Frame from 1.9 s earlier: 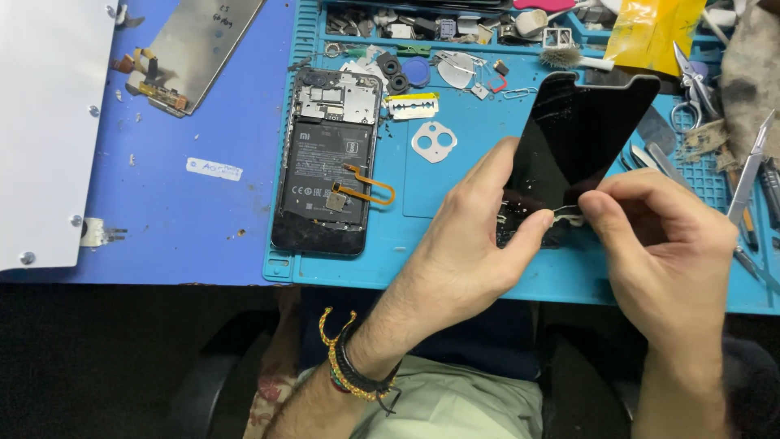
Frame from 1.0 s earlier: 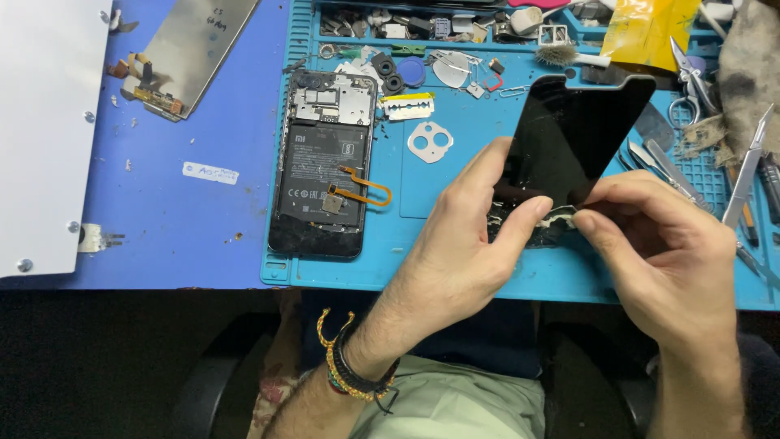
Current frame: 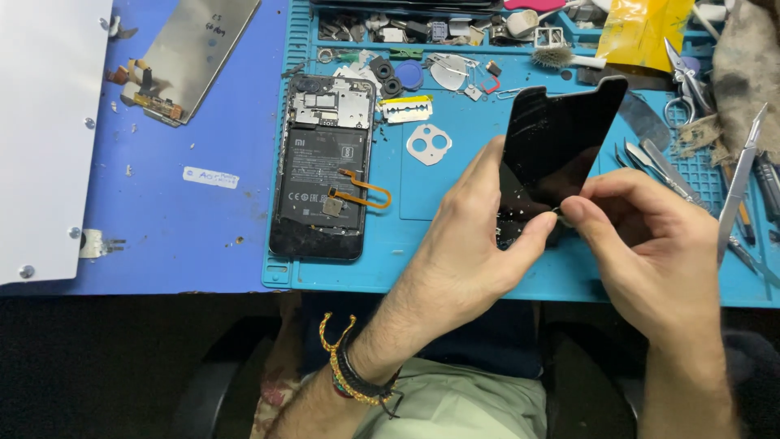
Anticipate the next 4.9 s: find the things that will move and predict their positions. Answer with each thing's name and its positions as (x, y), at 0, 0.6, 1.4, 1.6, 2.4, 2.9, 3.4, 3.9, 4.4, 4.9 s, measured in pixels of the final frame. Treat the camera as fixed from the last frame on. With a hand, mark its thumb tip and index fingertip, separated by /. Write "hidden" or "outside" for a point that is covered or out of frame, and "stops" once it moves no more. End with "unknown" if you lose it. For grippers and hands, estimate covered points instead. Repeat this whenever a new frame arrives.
black notched phone screen panel: (552, 159) (573, 157) (566, 151) stops
left hand: (550, 216)/(541, 163) (550, 201)/(545, 183) (541, 211)/(531, 161) (530, 214)/(530, 169) (527, 192)/(528, 164) stops
right hand: (570, 200)/(580, 203) (568, 207)/(590, 214) (570, 218)/(578, 187) (566, 192)/(581, 204) (569, 217)/(570, 199) (571, 215)/(583, 200) (570, 216)/(582, 193) (575, 212)/(587, 201) (556, 207)/(577, 213) (566, 199)/(581, 218)

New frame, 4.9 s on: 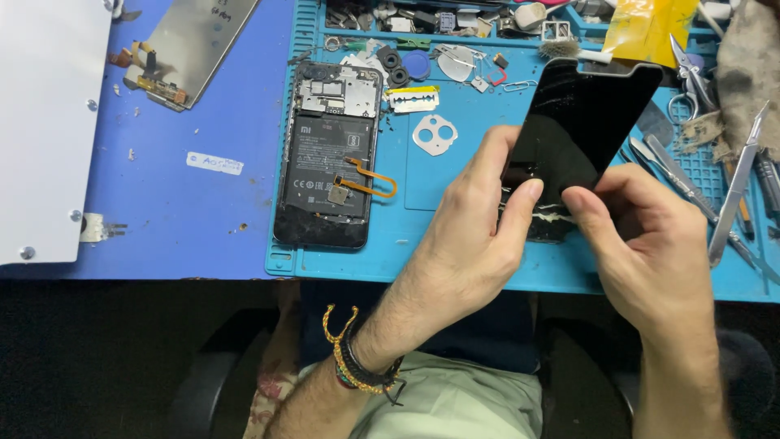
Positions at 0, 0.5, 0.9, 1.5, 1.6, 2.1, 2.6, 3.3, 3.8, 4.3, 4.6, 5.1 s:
black notched phone screen panel: (572, 141) (567, 141) (570, 139) (569, 140) (570, 140) (565, 157) (585, 136) (573, 141) (566, 140) (574, 142) (570, 143) (566, 142)
left hand: (535, 183)/(536, 155) (534, 183)/(534, 161) (536, 182)/(537, 157) (537, 182)/(541, 150) (536, 182)/(546, 144) (547, 154)/(525, 165) (537, 189)/(528, 146) (520, 189)/(524, 173) (504, 177)/(511, 178) (528, 226)/(524, 162) (503, 187)/(520, 168) (505, 178)/(517, 173)
right hand: (571, 192)/(586, 211) (576, 191)/(583, 212) (584, 208)/(571, 196) (601, 198)/(589, 182) (579, 176)/(586, 171) (554, 189)/(574, 162) (569, 167)/(603, 154) (566, 171)/(596, 149) (513, 208)/(584, 138) (511, 186)/(589, 131) (526, 209)/(586, 139) (510, 200)/(581, 140)

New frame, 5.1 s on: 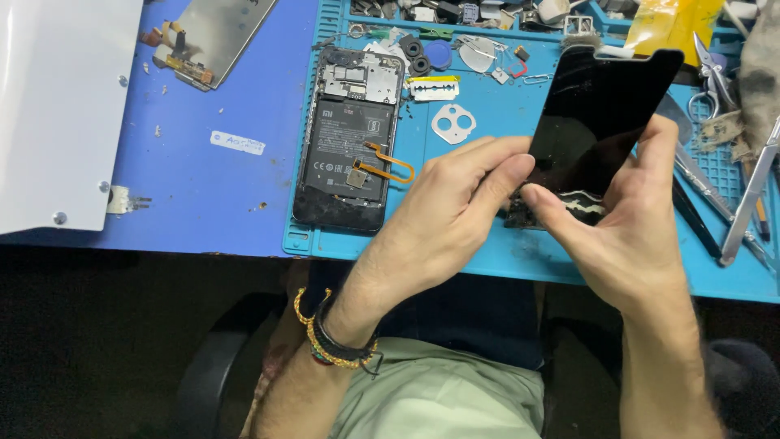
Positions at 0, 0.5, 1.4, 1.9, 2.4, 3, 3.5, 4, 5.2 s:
black notched phone screen panel: (589, 132) (591, 130) (588, 129) (592, 129) (594, 130) (590, 131) (591, 130) (593, 130) (583, 160)
left hand: (528, 163)/(538, 161) (536, 216)/(548, 154) (556, 225)/(555, 140) (518, 205)/(551, 161) (521, 186)/(548, 153) (531, 185)/(546, 163) (529, 190)/(550, 132) (512, 205)/(545, 166) (531, 197)/(559, 166)
right hand: (529, 189)/(603, 131) (530, 169)/(602, 128) (533, 180)/(597, 130) (537, 171)/(596, 128) (545, 203)/(600, 137) (538, 205)/(598, 139) (533, 195)/(592, 140) (536, 170)/(597, 125) (528, 225)/(565, 143)

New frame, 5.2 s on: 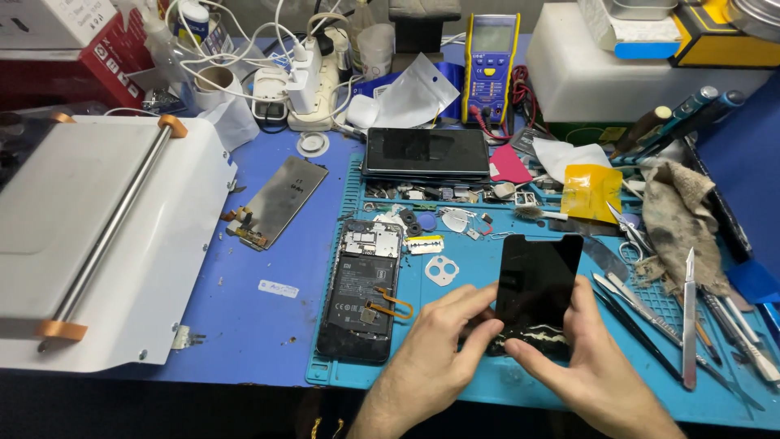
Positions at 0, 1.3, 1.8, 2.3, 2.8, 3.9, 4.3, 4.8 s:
black notched phone screen panel: (536, 294) (539, 268) (534, 266) (528, 275) (539, 280) stops
left hand: (498, 322)/(515, 300) (501, 299)/(514, 291) (494, 328)/(510, 286) (487, 325)/(502, 292) (498, 326)/(507, 285) (507, 341)/(518, 291) (498, 325)/(514, 291) (499, 314)/(515, 311)
right hand: (509, 343)/(529, 279) (508, 322)/(541, 263) (498, 307)/(538, 264) (506, 325)/(535, 280) (501, 339)/(545, 294) (507, 322)/(545, 277) (514, 333)/(538, 268) (502, 329)/(544, 280)

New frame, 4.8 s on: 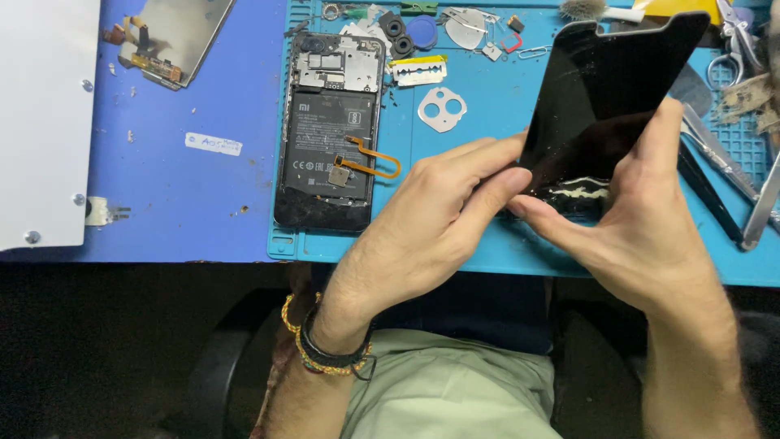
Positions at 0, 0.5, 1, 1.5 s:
left hand: (525, 176)/(546, 170) (538, 210)/(555, 155) (513, 200)/(541, 153) (510, 181)/(527, 164)
right hand: (516, 197)/(595, 120) (524, 192)/(597, 124) (534, 187)/(591, 118) (521, 211)/(583, 121)

